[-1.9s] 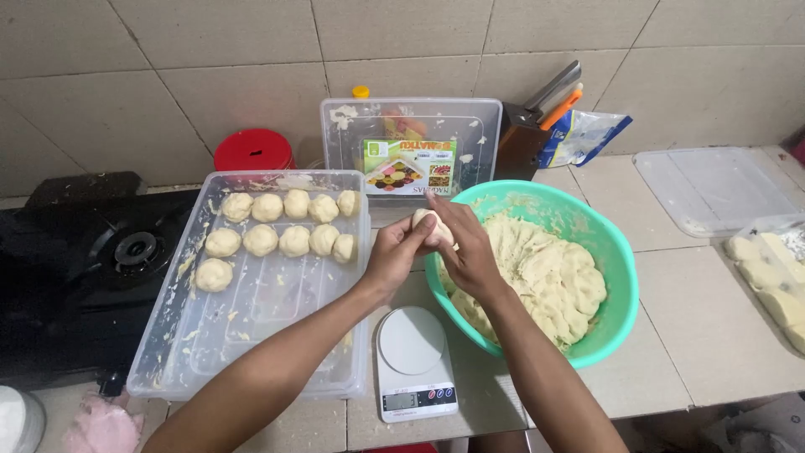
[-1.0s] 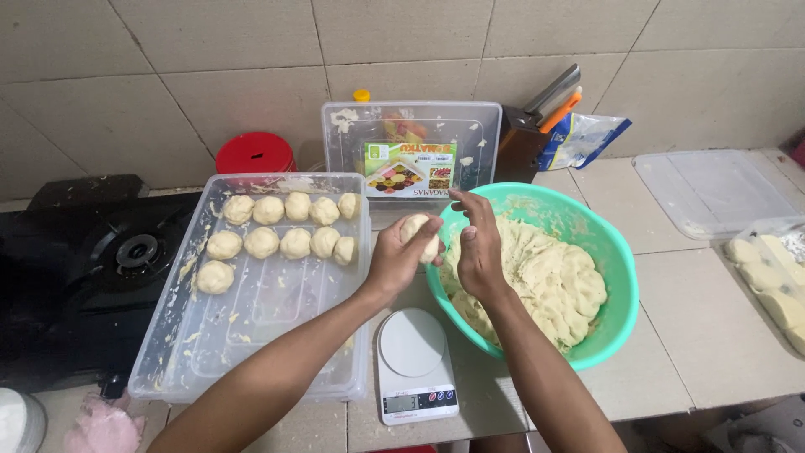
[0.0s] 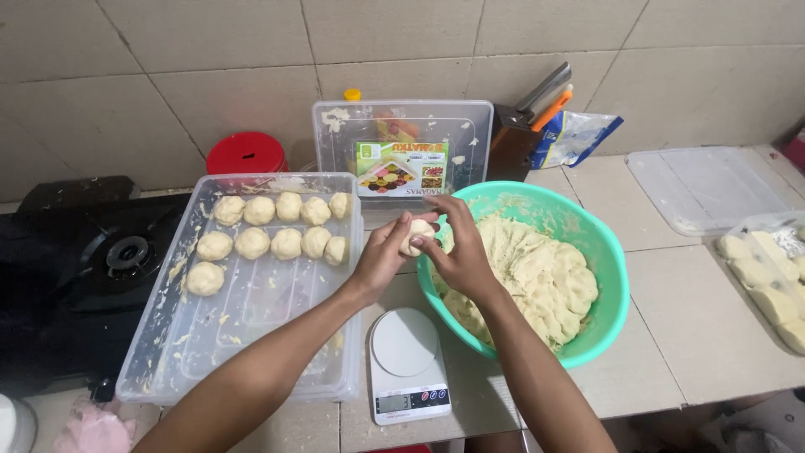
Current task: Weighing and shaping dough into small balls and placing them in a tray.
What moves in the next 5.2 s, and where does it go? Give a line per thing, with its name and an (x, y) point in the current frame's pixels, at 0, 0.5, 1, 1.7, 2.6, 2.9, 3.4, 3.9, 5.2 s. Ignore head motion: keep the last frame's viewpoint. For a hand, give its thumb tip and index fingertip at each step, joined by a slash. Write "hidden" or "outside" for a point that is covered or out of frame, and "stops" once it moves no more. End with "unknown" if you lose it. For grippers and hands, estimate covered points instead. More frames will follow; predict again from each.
round dough ball: (418, 235) (417, 233) (401, 237) (463, 242) (438, 245) (435, 238) (408, 236) (432, 234) (434, 248)
left hand: (407, 210)/(433, 213) (414, 217)/(416, 197) (412, 206)/(420, 226) (415, 211)/(446, 230) (435, 224)/(446, 256) (428, 220)/(433, 230) (413, 210)/(419, 220) (434, 222)/(444, 221) (449, 262)/(421, 205)
right hand: (411, 237)/(424, 194) (399, 249)/(404, 201) (393, 259)/(408, 202) (451, 224)/(454, 238) (423, 239)/(422, 232) (417, 247)/(418, 206) (398, 258)/(400, 209) (422, 241)/(426, 194) (406, 242)/(413, 243)

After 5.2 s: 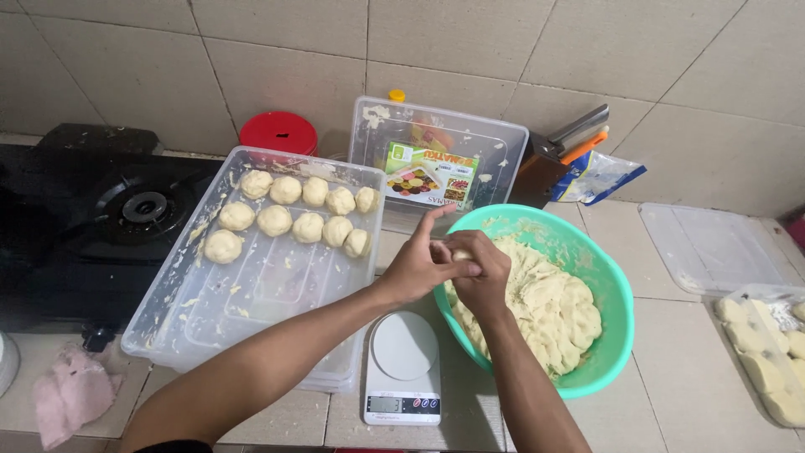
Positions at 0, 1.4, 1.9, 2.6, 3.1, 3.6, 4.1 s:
round dough ball: (462, 257) (328, 233) (236, 258) (230, 239) (232, 233) (263, 249) hidden
left hand: (476, 273)/(453, 213) (343, 191)/(354, 204) (249, 197)/(261, 241) (213, 185)/(253, 228) (251, 218)/(244, 207) (274, 264)/(270, 252) (284, 264)/(282, 243)
right hand: (435, 246)/(443, 248) (475, 229)/(472, 233) (474, 231)/(469, 237) (467, 236)/(463, 244) (465, 236)/(463, 244) (463, 239)/(460, 244) (486, 235)/(487, 235)

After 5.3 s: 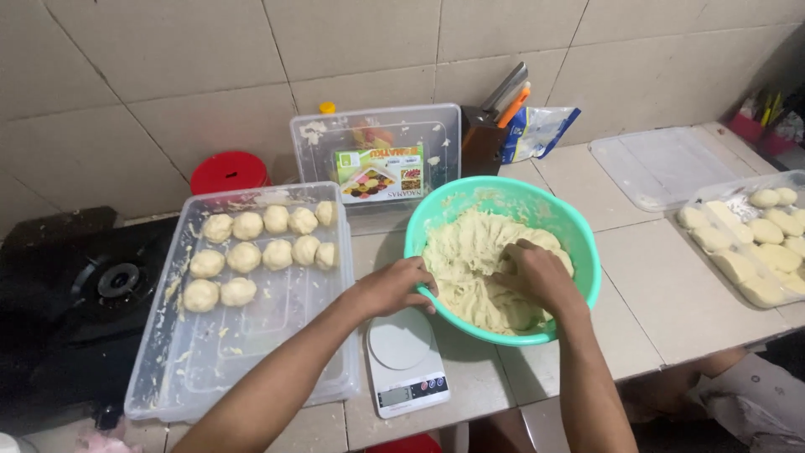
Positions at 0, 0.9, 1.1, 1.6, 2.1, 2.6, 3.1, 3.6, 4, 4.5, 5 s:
rough lump of dough: hidden hidden hidden (501, 237) (399, 241) (404, 234) (423, 231) (424, 247) (425, 251) (426, 261) (425, 284)
left hand: (431, 311)/(429, 298) (433, 315)/(428, 300) (433, 316)/(428, 300) (434, 283)/(442, 265) (391, 210)/(410, 237) (421, 230)/(416, 214) (419, 233)/(416, 206) (417, 230)/(416, 215) (425, 256)/(425, 241) (428, 249)/(429, 248) (399, 223)/(418, 215)
right hand: (495, 283)/(504, 265) (496, 302)/(487, 248) (498, 302)/(495, 284) (488, 304)/(483, 224) (397, 268)/(409, 219) (412, 255)/(437, 220) (435, 246)/(438, 221) (434, 249)/(430, 236) (425, 257)/(450, 237) (421, 270)/(435, 254) (421, 294)/(430, 271)

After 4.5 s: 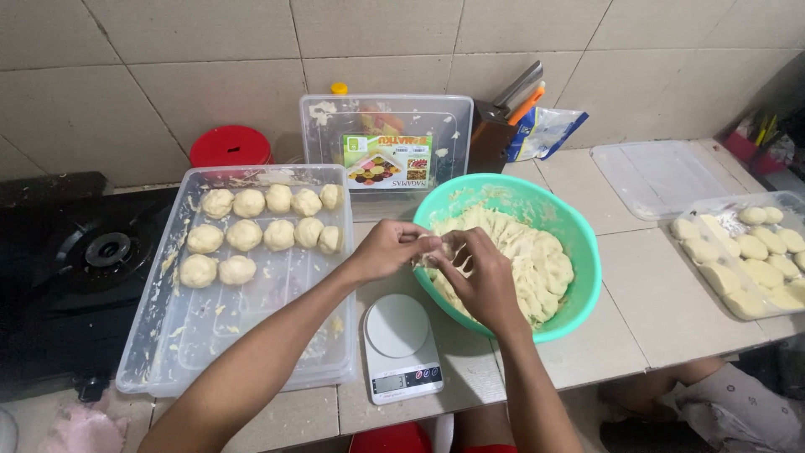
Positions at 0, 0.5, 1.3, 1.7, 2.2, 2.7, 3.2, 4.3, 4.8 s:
rough lump of dough: (438, 250) (435, 274) (391, 322) (394, 320) (389, 322) (432, 278) (419, 246) (419, 255) (420, 256)
left hand: (441, 239)/(440, 237) (415, 211)/(432, 203) (417, 214)/(429, 222) (425, 219)/(432, 224) (431, 233)/(435, 243) (449, 255)/(454, 258) (427, 236)/(430, 222) (430, 239)/(435, 238) (432, 239)/(435, 238)
right hand: (433, 259)/(448, 243) (432, 284)/(441, 260) (407, 322)/(402, 305) (390, 352)/(384, 308) (388, 335)/(386, 310) (421, 276)/(435, 242) (436, 365)/(434, 361) (452, 404)/(424, 369) (450, 404)/(429, 366)

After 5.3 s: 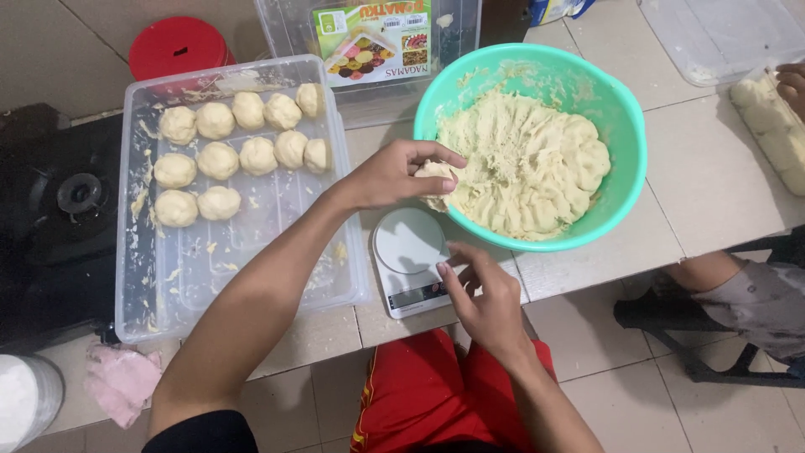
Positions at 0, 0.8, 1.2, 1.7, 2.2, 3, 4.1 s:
rough lump of dough: (435, 182) (428, 241) (427, 229) (428, 186) (429, 190) (430, 195) (434, 215)
left hand: (455, 184)/(466, 157) (452, 178)/(465, 162) (462, 202)/(451, 188) (446, 193)/(455, 175) (445, 191)/(453, 174) (443, 196)/(449, 180) (448, 220)/(459, 178)
right hand: (444, 272)/(450, 246) (421, 258)/(431, 224) (420, 244)/(443, 207) (448, 298)/(442, 286) (458, 310)/(440, 291) (461, 318)/(440, 290) (425, 267)/(460, 215)

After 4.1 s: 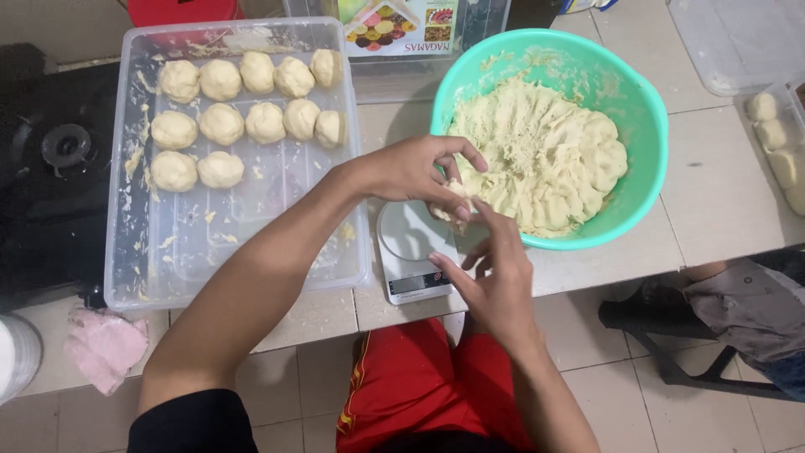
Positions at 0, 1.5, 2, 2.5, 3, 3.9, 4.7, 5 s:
rough lump of dough: (450, 203) (413, 227) stops
small scrap of dough: hidden hidden hidden hidden hidden (489, 149) (468, 140) (449, 203)
left hand: (467, 210)/(480, 166) (467, 141)/(461, 155) (465, 151)/(460, 159) (465, 152)/(461, 162) (464, 155)/(461, 160) (475, 152)/(496, 125) (473, 139)/(476, 125) (459, 109)/(469, 108)
right hand: (437, 255)/(479, 205) (496, 193)/(501, 155) (508, 191)/(509, 176) (511, 199)/(510, 139) (534, 201)/(529, 197) (487, 165)/(524, 90) (469, 154)/(476, 128) (456, 220)/(471, 176)

